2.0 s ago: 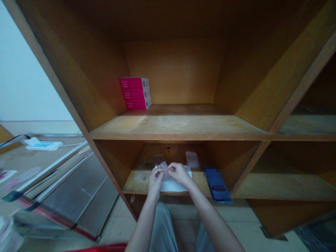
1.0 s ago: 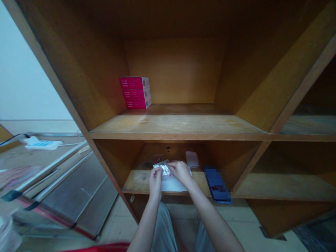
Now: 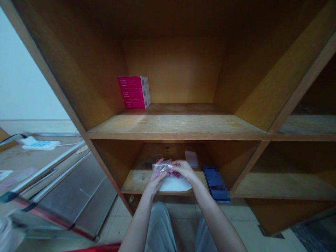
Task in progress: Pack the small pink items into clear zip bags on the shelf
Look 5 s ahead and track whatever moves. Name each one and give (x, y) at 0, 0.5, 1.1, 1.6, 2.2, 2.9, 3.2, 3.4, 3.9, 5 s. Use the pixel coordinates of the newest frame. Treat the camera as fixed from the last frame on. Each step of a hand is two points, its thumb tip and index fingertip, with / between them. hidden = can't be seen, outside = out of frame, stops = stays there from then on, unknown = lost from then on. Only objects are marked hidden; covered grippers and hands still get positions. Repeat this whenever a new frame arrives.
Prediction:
clear zip bag: (162, 168) (162, 169) (167, 170) (173, 170) (170, 169) (165, 165) (165, 164) (166, 164) (170, 172) (172, 173)
left hand: (166, 173)/(163, 161) (165, 173)/(163, 164) (168, 174)/(167, 165) (178, 175)/(178, 167) (174, 172)/(173, 164) (172, 169)/(164, 159) (170, 171)/(164, 161) (169, 171)/(166, 164) (166, 165)/(166, 163) (168, 167)/(168, 167)
right hand: (170, 167)/(169, 167) (186, 158)/(180, 159) (185, 163)/(178, 160) (184, 163)/(176, 162) (184, 164)/(176, 162) (177, 163)/(173, 164) stops

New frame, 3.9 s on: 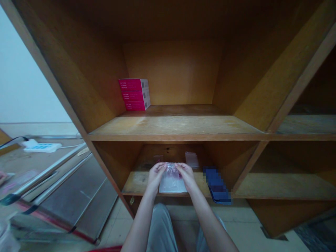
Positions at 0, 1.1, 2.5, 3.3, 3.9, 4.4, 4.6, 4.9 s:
clear zip bag: (171, 173) (172, 174) (171, 179) (169, 178) (172, 174) (188, 156) stops
left hand: (166, 166)/(166, 165) (168, 168)/(169, 168) (169, 171)/(170, 171) (165, 171)/(166, 175) (167, 170)/(167, 166) (162, 174)/(162, 168) (161, 176)/(161, 171) (156, 173)/(156, 170)
right hand: (177, 165)/(176, 167) (179, 164)/(174, 166) (174, 169)/(171, 170) (176, 170)/(171, 171) (178, 175)/(179, 174) (194, 159)/(192, 156) unknown

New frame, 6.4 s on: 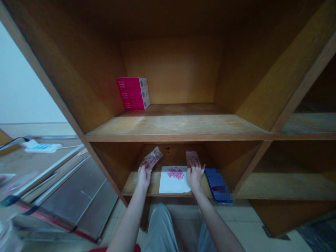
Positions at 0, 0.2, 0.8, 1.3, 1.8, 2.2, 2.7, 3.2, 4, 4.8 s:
clear zip bag: (153, 158) (158, 161) (163, 167) (162, 167) (162, 167) (162, 168) (163, 167) (163, 168) (165, 168) (164, 171)
left hand: (148, 163)/(147, 162) (152, 167)/(152, 165) (160, 174)/(153, 167) (162, 173)/(163, 171) (165, 172)/(165, 172) (167, 172)/(166, 172) (166, 171)/(166, 173) (164, 171)/(165, 172) (162, 176)/(160, 167) (168, 176)/(166, 164)
right hand: (191, 168)/(188, 160) (186, 165)/(184, 159) (173, 167)/(172, 166) (169, 170)/(169, 168) (170, 170)/(167, 172) (169, 172)/(168, 174) (171, 170)/(171, 173) (172, 169)/(167, 167) (171, 164)/(171, 164) (171, 168)/(171, 170)

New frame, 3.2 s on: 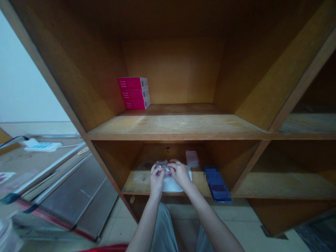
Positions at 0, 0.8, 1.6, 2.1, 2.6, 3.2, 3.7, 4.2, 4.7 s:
clear zip bag: (163, 167) (165, 166) (165, 170) (164, 169) (167, 170) (171, 171) (172, 170) stops
left hand: (165, 170)/(165, 171) (163, 175)/(161, 167) (168, 174)/(166, 163) (166, 174)/(165, 165) (169, 175)/(168, 166) (174, 175)/(173, 167) (176, 175)/(176, 167) stops
right hand: (173, 168)/(167, 166) (171, 163)/(171, 163) (171, 167)/(171, 169) (187, 162)/(181, 160) (188, 163)/(180, 160) (184, 163)/(177, 163) (181, 163)/(175, 163) unknown

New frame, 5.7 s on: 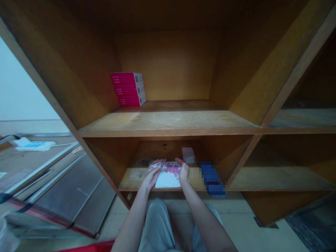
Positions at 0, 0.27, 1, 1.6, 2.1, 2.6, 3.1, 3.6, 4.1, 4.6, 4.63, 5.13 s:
clear zip bag: (157, 165) (157, 166) (158, 166) (164, 171) (165, 173) (164, 175) (164, 179) (164, 181) (165, 180) (167, 176) (167, 175) (166, 168)
left hand: (160, 168)/(159, 161) (160, 169)/(159, 162) (159, 167)/(159, 161) (161, 168)/(161, 167) (161, 168)/(160, 167) (161, 168)/(161, 168) (162, 170)/(163, 169) (163, 171)/(163, 170) (163, 170)/(163, 170) (162, 169)/(163, 169) stops
right hand: (183, 163)/(176, 160) (184, 163)/(177, 160) (166, 164)/(168, 163) (169, 164)/(167, 163) (169, 166)/(169, 168) (171, 167)/(170, 170) (167, 169)/(166, 169) (166, 170)/(165, 170) (166, 169)/(166, 169) (171, 165)/(169, 170) (171, 165)/(170, 168) (170, 173)/(167, 171)

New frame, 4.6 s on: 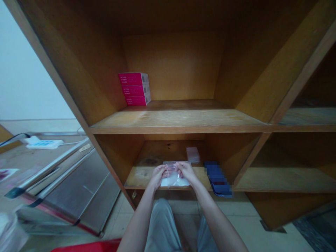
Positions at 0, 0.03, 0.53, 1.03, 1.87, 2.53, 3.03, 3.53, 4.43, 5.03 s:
clear zip bag: (172, 174) (172, 173) (171, 166) (191, 151) (192, 152) (193, 154) (193, 154) (193, 154) (192, 153) (181, 156)
left hand: (168, 167)/(168, 167) (168, 167)/(168, 167) (167, 165)/(167, 165) (165, 164)/(167, 165) (164, 165)/(166, 164) (159, 165)/(159, 164) (160, 163)/(160, 163) (160, 164)/(161, 163) (159, 164)/(160, 163) (168, 161)/(171, 160)
right hand: (176, 163)/(175, 168) (177, 163)/(175, 167) (176, 171)/(173, 169) (191, 150)/(192, 149) (194, 150)/(192, 148) (191, 164)/(190, 169) (191, 165)/(191, 171) (192, 165)/(190, 171) (194, 157)/(192, 154) (186, 165)/(183, 163)

